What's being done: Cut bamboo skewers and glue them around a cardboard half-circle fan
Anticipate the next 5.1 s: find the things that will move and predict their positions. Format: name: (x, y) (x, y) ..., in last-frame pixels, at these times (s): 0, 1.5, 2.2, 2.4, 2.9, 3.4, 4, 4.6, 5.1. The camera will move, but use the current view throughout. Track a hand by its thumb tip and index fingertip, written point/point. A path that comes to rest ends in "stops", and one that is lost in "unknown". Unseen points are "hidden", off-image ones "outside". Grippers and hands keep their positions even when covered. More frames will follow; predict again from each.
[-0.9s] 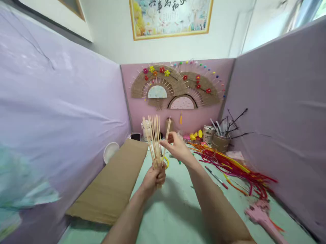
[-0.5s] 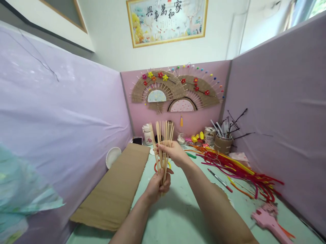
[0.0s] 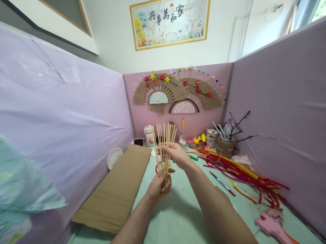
right hand: (160, 146)/(158, 146) (162, 147)/(163, 151) (164, 150)/(162, 148) (164, 150)/(163, 148) (162, 148)/(163, 150) (158, 149)/(160, 152) stops

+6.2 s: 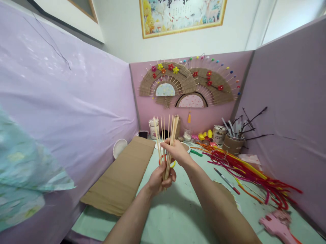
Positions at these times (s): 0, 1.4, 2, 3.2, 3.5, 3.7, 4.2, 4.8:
bundle of bamboo skewers: (169, 149) (173, 153) (186, 153) (151, 145) (156, 146) (173, 160) (186, 165) (185, 170)
large white-edged cardboard half-circle: (222, 193) (222, 193) (222, 193) (184, 193) (182, 204) (184, 207) stops
left hand: (164, 159)/(177, 164) (183, 186)/(184, 184) (189, 186)/(189, 191) (171, 160)/(168, 162) (174, 163)/(171, 165) (182, 178)/(181, 179) (191, 193)/(186, 193) (192, 195)/(187, 191)
right hand: (161, 143)/(164, 147) (168, 163)/(174, 174) (183, 167)/(183, 163) (186, 205)/(186, 176) (184, 206)/(180, 177) (190, 172)/(185, 162) (192, 167)/(187, 164) (183, 167)/(180, 162)

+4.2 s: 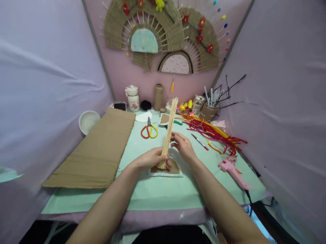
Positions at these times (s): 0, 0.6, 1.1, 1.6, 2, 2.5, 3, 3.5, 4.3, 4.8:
bundle of bamboo skewers: (169, 134) (167, 138) (166, 145) (164, 153) (161, 155) (152, 143) (144, 134) (153, 126) (160, 150) (189, 117)
left hand: (173, 157)/(168, 157) (173, 158)/(168, 156) (170, 151)/(169, 152) (170, 151)/(171, 150) (167, 152)/(169, 151) (155, 136)/(153, 133) (150, 130)/(147, 130) (162, 137)/(160, 138) (166, 150)/(166, 152) (158, 129)/(157, 133)
right hand: (174, 134)/(169, 133) (166, 135)/(162, 131) (161, 129)/(159, 135) (162, 130)/(161, 133) (161, 131)/(159, 133) (166, 127)/(162, 131) (160, 133)/(159, 137) (163, 134)/(162, 136) (164, 138)/(157, 134) (177, 123)/(175, 126)

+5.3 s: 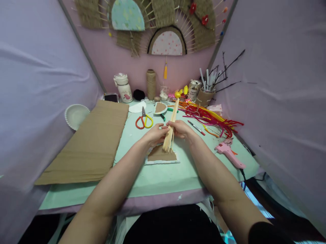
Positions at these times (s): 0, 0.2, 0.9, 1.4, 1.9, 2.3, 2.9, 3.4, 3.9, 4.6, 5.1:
bundle of bamboo skewers: (172, 125) (172, 125) (170, 125) (133, 94) (136, 89) (157, 108) (167, 154) (166, 155) (166, 158) (166, 152) (164, 149)
large white-edged cardboard half-circle: (162, 155) (162, 155) (162, 155) (162, 155) (189, 137) (191, 138) (191, 138) (191, 138) (188, 135) (185, 125) (185, 125)
left hand: (170, 129)/(167, 125) (172, 132)/(173, 130) (175, 135)/(173, 136) (153, 112)/(150, 115) (151, 119)/(150, 121) (159, 138)/(160, 139) (150, 168)/(143, 166) (154, 158)/(159, 149) (155, 158)/(159, 150) (152, 152)/(157, 147) (163, 161)/(157, 143)
right hand: (168, 122)/(167, 123) (167, 121)/(166, 123) (163, 121)/(164, 124) (162, 153)/(160, 134) (181, 139)/(187, 125) (171, 134)/(170, 125) (169, 155)/(165, 154) (166, 157)/(163, 155) (186, 138)/(183, 131) (183, 156)/(177, 145) (173, 154)/(173, 138)

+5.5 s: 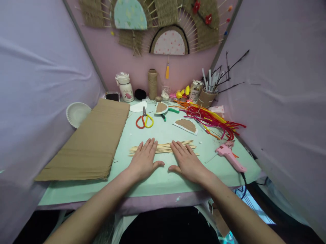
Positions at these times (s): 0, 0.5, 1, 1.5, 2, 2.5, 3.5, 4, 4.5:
single bamboo skewer: hidden hidden (165, 139) (169, 132) (171, 125) (171, 129) (169, 128) (174, 131) (173, 131)
right hand: (168, 164)/(169, 143) (174, 145)/(173, 134) (173, 129)/(171, 130) (182, 130)/(183, 136) (177, 124)/(177, 135) (170, 129)/(174, 139) (167, 138)/(173, 146) (171, 131)/(176, 141) (169, 132)/(174, 140)

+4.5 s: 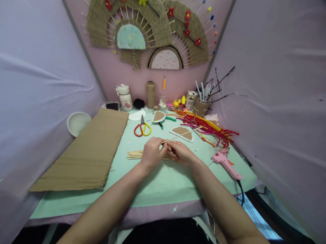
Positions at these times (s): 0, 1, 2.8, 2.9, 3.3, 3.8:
single bamboo skewer: (170, 140) (168, 140) (152, 135) (150, 135) (156, 136) (140, 135)
left hand: (166, 142)/(168, 144) (166, 141)/(167, 143) (153, 135)/(156, 132) (152, 134)/(155, 132) (156, 137)/(159, 134) (146, 131)/(148, 131)

